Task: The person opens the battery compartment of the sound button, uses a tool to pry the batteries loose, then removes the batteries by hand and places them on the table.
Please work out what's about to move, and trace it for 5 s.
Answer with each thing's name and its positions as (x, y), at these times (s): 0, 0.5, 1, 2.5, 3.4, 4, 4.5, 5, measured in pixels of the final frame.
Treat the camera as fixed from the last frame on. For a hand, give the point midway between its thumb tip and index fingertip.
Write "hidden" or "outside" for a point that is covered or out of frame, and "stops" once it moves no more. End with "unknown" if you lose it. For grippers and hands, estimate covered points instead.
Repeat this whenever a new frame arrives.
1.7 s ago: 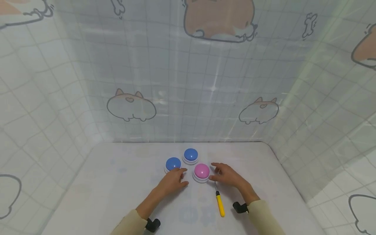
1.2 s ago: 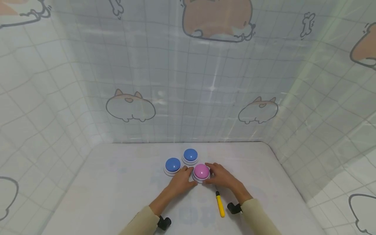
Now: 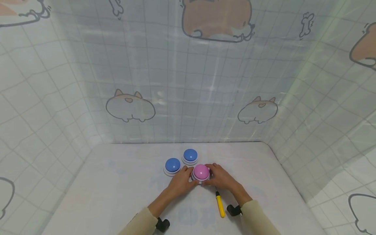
pink sound button with white base: (201, 173) (199, 175) (196, 177) (192, 178) stops
left hand: (191, 177) (188, 181) (186, 183) (179, 182) stops

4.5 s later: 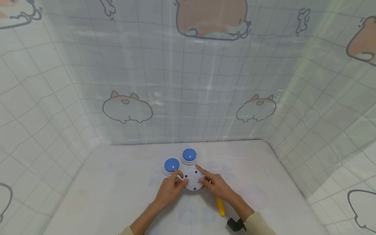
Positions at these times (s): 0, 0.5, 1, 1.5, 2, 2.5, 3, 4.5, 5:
left hand: (181, 182) (181, 181) (182, 182) (183, 185) (188, 185) stops
right hand: (193, 175) (194, 177) (192, 179) (191, 182) (191, 182) (191, 183) (191, 186) stops

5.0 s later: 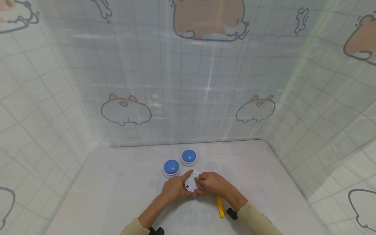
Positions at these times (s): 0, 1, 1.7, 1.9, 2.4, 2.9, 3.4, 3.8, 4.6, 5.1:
white battery cover: (192, 186) (192, 186) (193, 187) (193, 187) (195, 190) (200, 188) (216, 176) (229, 173) (232, 173) (232, 173)
right hand: (190, 188) (189, 192) (189, 193) (189, 194) (190, 196) (194, 191) (211, 180) (225, 177) (228, 176) (228, 176)

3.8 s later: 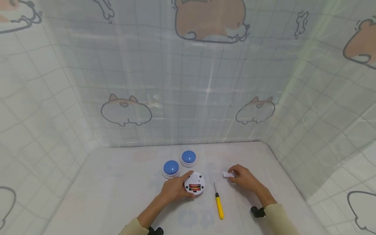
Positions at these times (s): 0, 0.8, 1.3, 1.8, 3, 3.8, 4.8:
yellow-handled screwdriver: (219, 204) (219, 204) (219, 204) (219, 204) (221, 196) (220, 186) (212, 183)
right hand: (224, 178) (227, 177) (227, 177) (223, 180) (217, 201) (216, 190) (205, 186)

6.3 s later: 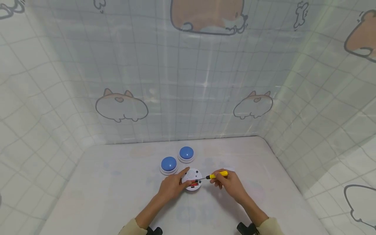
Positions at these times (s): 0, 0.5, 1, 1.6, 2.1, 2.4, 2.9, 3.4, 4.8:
yellow-handled screwdriver: (216, 175) (215, 177) (212, 180) (211, 183) (208, 185) (209, 185) (215, 179) stops
right hand: (208, 176) (207, 178) (204, 183) (203, 186) (200, 188) (199, 188) (206, 181) (208, 180) (209, 179)

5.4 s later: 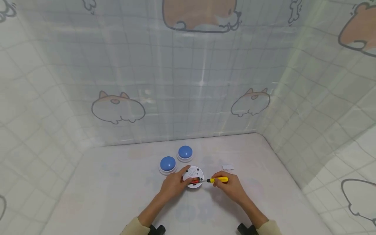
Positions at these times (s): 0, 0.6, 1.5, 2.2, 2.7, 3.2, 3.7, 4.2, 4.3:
yellow-handled screwdriver: (216, 180) (216, 180) (227, 183) (225, 185) (226, 187) (226, 191) (225, 194) stops
right hand: (209, 181) (208, 181) (220, 185) (220, 188) (223, 190) (224, 196) (223, 199) (208, 182) (204, 179)

